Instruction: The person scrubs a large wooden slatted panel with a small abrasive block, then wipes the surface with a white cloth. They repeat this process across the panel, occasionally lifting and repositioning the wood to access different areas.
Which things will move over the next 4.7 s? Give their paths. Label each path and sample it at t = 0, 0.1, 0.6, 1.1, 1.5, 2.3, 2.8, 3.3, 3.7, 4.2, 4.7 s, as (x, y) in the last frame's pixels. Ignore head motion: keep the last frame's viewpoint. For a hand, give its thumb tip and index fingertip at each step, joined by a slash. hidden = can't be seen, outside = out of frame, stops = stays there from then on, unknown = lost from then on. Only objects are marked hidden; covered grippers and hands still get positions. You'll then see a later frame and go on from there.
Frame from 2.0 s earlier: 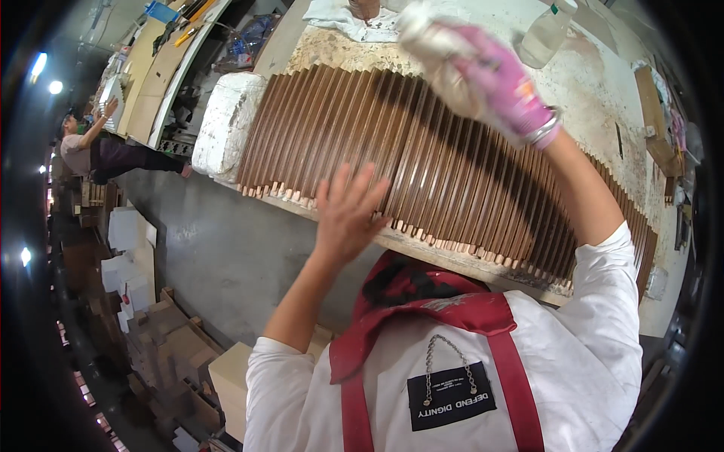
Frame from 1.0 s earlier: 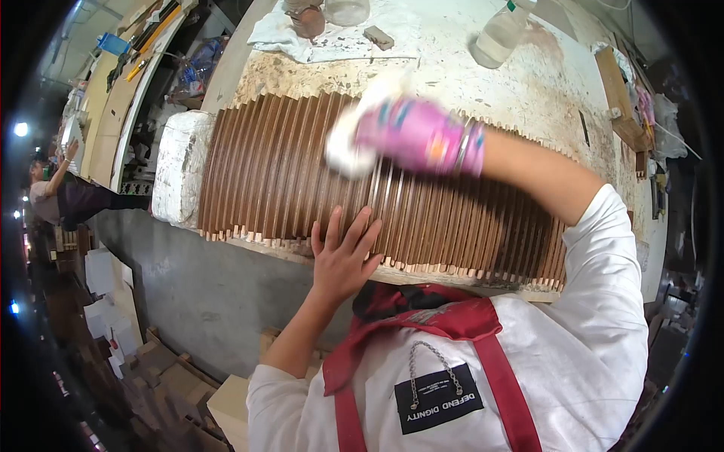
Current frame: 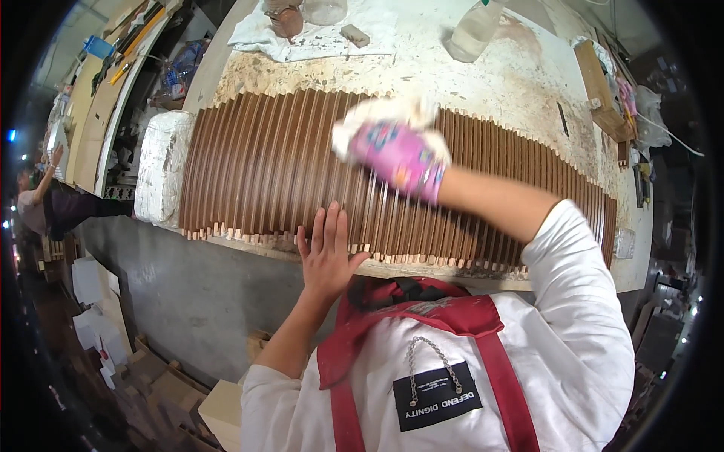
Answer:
white cloth: (379, 122) (376, 179) (377, 180) (381, 144) (423, 136) (439, 205) (444, 102) (462, 111) (387, 101) (435, 184) (437, 231)
left hand: (364, 253)/(338, 215) (363, 252)/(338, 215) (384, 260)/(381, 224) (383, 256)/(381, 219) (385, 258)/(360, 213) (377, 253)/(363, 213) (406, 254)/(405, 226) (420, 263)/(416, 228) (437, 262)/(432, 219) (429, 268)/(412, 227) (414, 257)/(382, 222)
right hand: (364, 153)/(362, 146) (362, 210)/(351, 201) (387, 205)/(371, 192) (394, 148)/(384, 143) (398, 161)/(396, 154) (446, 205)/(418, 194) (426, 93)/(420, 91) (441, 94)/(428, 83) (396, 105)/(389, 104) (418, 211)/(409, 200) (441, 219)/(421, 222)

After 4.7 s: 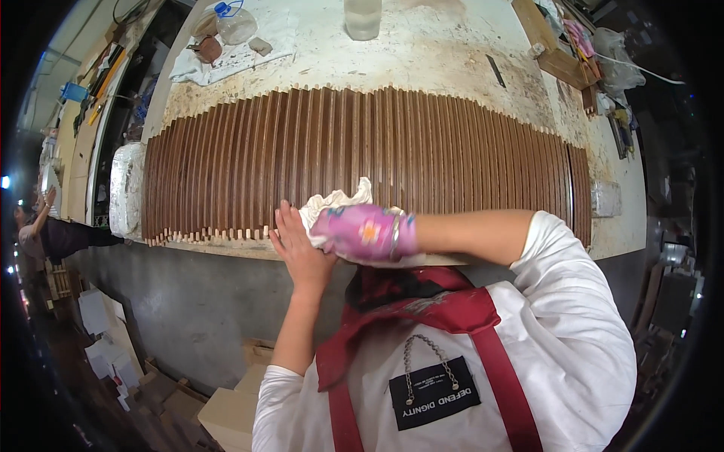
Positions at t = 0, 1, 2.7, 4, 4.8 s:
white cloth: (337, 209) (341, 123) (451, 117) (440, 168) (484, 72)
left hand: (341, 242)/(292, 209) (383, 240)/(375, 211) (413, 264)/(438, 237) (450, 120)/(461, 100) (476, 102)/(492, 82)
right hand: (338, 196)/(320, 202) (357, 126)/(345, 126) (447, 103)/(439, 93) (415, 199)/(414, 180) (457, 215)/(477, 174)

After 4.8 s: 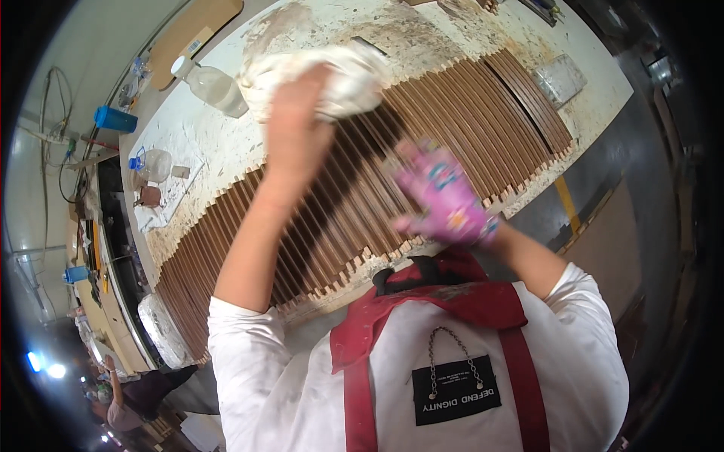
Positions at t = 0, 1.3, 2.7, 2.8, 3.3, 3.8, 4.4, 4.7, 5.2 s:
white cloth: (322, 81) (411, 121) (471, 92) (476, 118) (495, 75) (462, 43) (483, 130) (546, 138) (492, 172)
left hand: (338, 113)/(337, 84) (408, 160)/(423, 144) (451, 106)/(450, 88) (466, 137)/(473, 115) (485, 83)/(485, 69) (458, 24)/(454, 31) (467, 98)/(476, 78) (476, 96)/(479, 75) (480, 97)/(483, 75)
right hand: (396, 220)/(396, 167) (432, 201)/(436, 157) (429, 199)/(431, 162) (429, 200)/(431, 164) (482, 158)/(508, 114) (530, 116)/(534, 90) (479, 177)/(472, 147) (560, 150)/(545, 138) (505, 191)/(499, 180)

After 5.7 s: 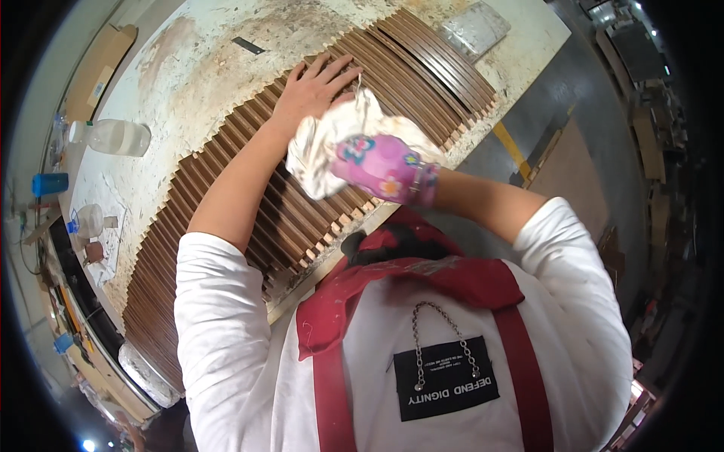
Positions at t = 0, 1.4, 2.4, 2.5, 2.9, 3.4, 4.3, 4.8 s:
white cloth: (339, 138) (374, 42) (488, 40) (449, 21) (496, 145) (436, 103) (363, 90) (370, 82)
left hand: (350, 100)/(356, 68) (387, 13)/(377, 8) outside (426, 34)/(424, 17) (430, 49)/(429, 27) (412, 81)/(408, 58) (246, 243)/(219, 226) (245, 238)/(220, 222)
right hand: (354, 183)/(349, 174) (481, 92)/(486, 70) (501, 29)/(500, 20) (470, 43)/(473, 21) (517, 141)/(511, 130) (462, 142)/(449, 122) (378, 116)/(370, 93) (388, 103)/(376, 82)

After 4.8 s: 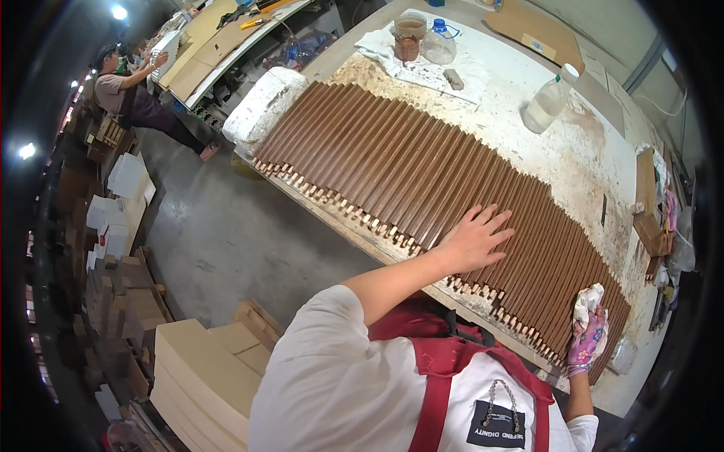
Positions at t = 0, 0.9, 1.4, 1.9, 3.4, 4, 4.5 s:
white cloth: (589, 307) (587, 304) (592, 303) (594, 193) stops
row of brown wooden slats: (464, 203) (464, 203) (464, 203) (464, 203) (478, 253) (489, 263) (490, 269)
left hand: (501, 256)/(511, 230) (496, 253)/(508, 229) (488, 248)/(503, 225) (489, 250)/(504, 228) (600, 317)/(611, 337) (608, 324)/(623, 334) (623, 304)/(626, 294)
right hand: (580, 325)/(590, 311) (577, 323)/(587, 311) (604, 306)/(608, 295) (639, 248)/(648, 233) (609, 341)/(623, 338) (598, 387)/(600, 390) (579, 371)/(594, 381)

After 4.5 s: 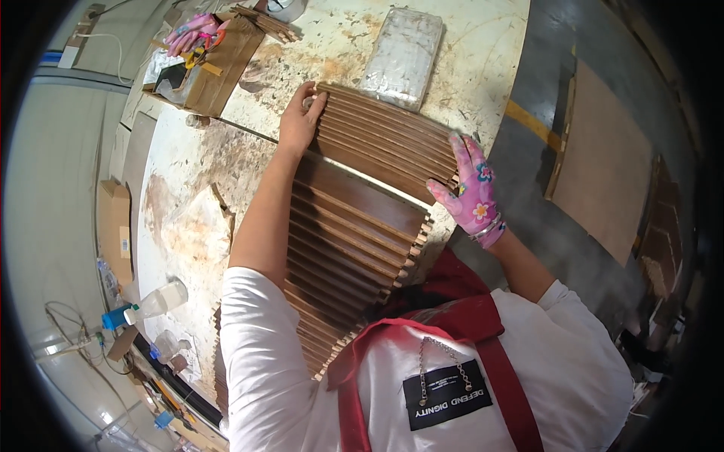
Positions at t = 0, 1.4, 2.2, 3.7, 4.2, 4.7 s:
row of brown wooden slats: (345, 226) (318, 261) (335, 231) (320, 255) stops
left hand: (323, 95)/(313, 85) (300, 213)/(278, 180) (331, 198)/(304, 155) (295, 288)/(264, 265) (292, 241)/(262, 211) (253, 247)/(234, 230)
right hand: (429, 185)/(454, 135) (371, 259)/(368, 215) (386, 223)/(382, 179) (378, 276)/(359, 255) stops

